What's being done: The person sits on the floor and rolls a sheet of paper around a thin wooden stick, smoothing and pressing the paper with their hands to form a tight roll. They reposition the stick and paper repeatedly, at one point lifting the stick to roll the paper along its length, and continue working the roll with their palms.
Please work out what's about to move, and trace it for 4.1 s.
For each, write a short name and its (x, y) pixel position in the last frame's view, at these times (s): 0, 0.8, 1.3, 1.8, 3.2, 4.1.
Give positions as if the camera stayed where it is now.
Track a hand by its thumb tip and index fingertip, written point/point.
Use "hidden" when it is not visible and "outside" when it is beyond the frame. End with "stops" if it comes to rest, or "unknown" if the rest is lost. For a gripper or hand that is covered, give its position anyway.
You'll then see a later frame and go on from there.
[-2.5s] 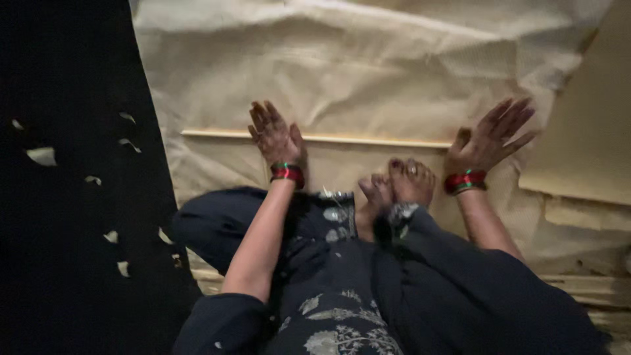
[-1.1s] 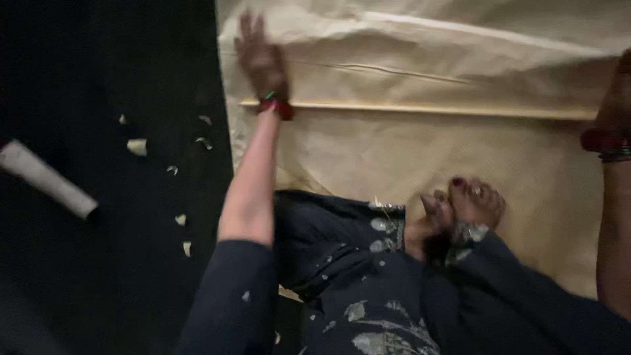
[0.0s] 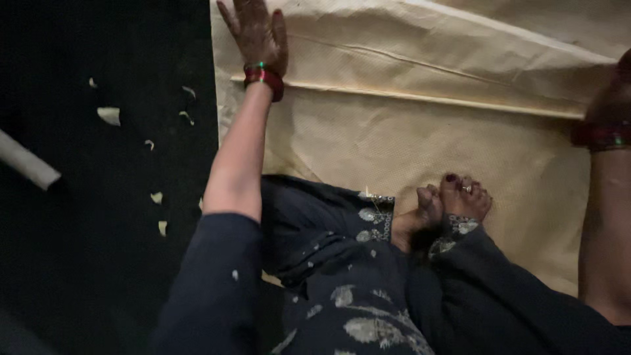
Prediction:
rolled paper tube: (419, 99) (398, 130) (413, 136) (410, 123) (410, 100) (415, 113)
left hand: (283, 15)/outside (320, 80)/(288, 56) (333, 116)/(301, 85) (370, 87)/(347, 54) (441, 83)/(422, 37) (325, 69)/(299, 40)
right hand: (558, 80)/(620, 43) (536, 129)/(601, 100) (511, 156)/(579, 129) (529, 126)/(589, 93) (521, 96)/(592, 62) (548, 56)/(615, 25)

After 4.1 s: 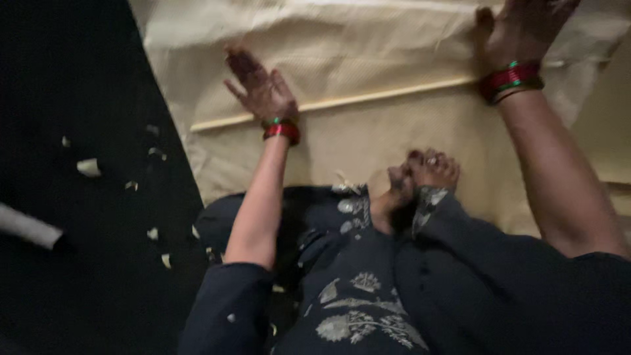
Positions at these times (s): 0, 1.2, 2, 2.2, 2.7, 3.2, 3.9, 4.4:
rolled paper tube: (370, 97) (369, 116) (368, 89) (383, 117) (376, 77) (361, 92) (360, 71) (357, 126)
left hand: (277, 76)/(243, 55) (267, 112)/(238, 89) (236, 50)/(200, 24) (262, 109)/(224, 90) (274, 39)/(236, 11) (311, 105)/(298, 91) (260, 47)/(221, 28) (339, 116)/(310, 93)
right hand: (477, 11)/outside (484, 111)/(546, 66) unknown

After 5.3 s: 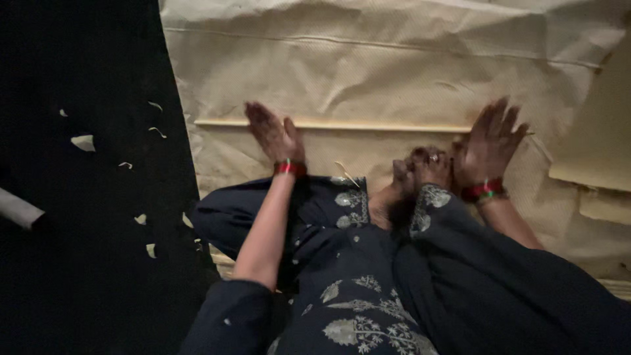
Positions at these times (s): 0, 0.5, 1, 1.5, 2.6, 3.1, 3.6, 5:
rolled paper tube: (365, 126) (364, 83) (362, 115) (368, 78) outside (486, 247) hidden hidden
left hand: (287, 115)/(254, 100) (277, 28)/(243, 4) (260, 94)/(230, 73) (257, 26)/(220, 0) (498, 88)/(490, 77) (349, 246)/(339, 243) (271, 222)/(257, 203) (497, 49)/(546, 28)
right hand: (456, 136)/(494, 103) (476, 45)/outside (465, 126)/(508, 88) (497, 52)/(548, 9) unknown

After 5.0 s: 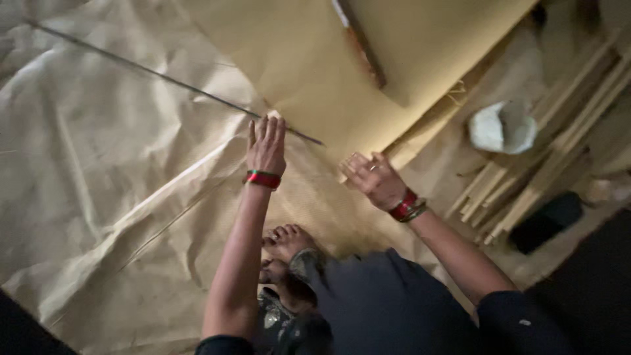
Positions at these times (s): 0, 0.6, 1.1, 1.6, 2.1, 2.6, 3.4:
large tan paper sheet: (355, 49) (344, 37) (348, 24) outside outside (135, 152) (101, 232)
long knife with wooden handle: (342, 12) (342, 12) (342, 12) outside outside outside outside
left hand: (273, 149)/(280, 123) (312, 162)/(315, 154) (321, 139)/(319, 139) (333, 96)/(333, 98) (192, 157)/(197, 137) (104, 329)/(112, 324) (133, 352)/outside
right hand: (366, 175)/(357, 160) (374, 146)/(371, 135) (369, 144)/(377, 142) (360, 53)/(385, 31) outside (381, 4)/(395, 4) (367, 81)/(383, 63)

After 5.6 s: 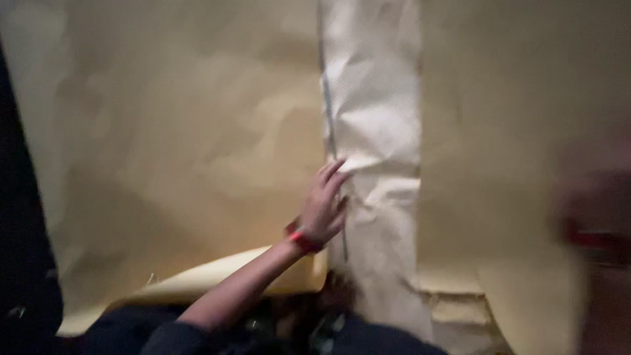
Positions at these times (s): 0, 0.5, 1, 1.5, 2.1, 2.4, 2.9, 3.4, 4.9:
thin metal rod: (332, 138) (352, 89) (470, 18) (179, 150) (215, 119) (226, 157) hidden hidden hidden
large tan paper sheet: (187, 133) (205, 143) (192, 153) (209, 224) (232, 189) (202, 202) (254, 68) (222, 40) outside
left hand: (344, 202)/(348, 175) (251, 298)/(249, 275) (244, 248)/(247, 248) outside (248, 353)/(252, 349) (181, 349)/(184, 352) unknown

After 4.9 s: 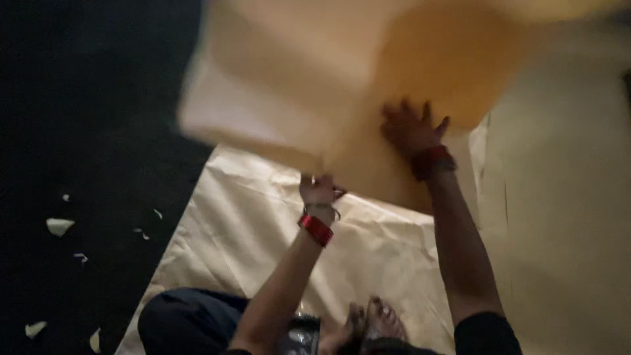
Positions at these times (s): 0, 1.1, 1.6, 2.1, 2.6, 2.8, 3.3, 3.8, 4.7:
large tan paper sheet: (345, 84) (351, 171) (342, 188) (328, 209) (336, 212) (335, 219) (325, 219) (325, 218) (346, 216)
left hand: (323, 167)/(322, 162) (323, 247)/(318, 229) (312, 244)/(307, 236) (317, 260)/(316, 249) (273, 251)/(271, 240) (306, 258)/(308, 248) (241, 247)/(225, 240) (237, 246)/(219, 240) (251, 240)/(237, 231)
right hand: (384, 135)/(391, 113) (358, 258)/(364, 235) (348, 261)/(348, 254) (350, 268)/(348, 266) (383, 281)/(387, 273) (334, 267)/(334, 263) (408, 288)/(421, 284) (407, 285)/(419, 281) (412, 284)/(421, 278)

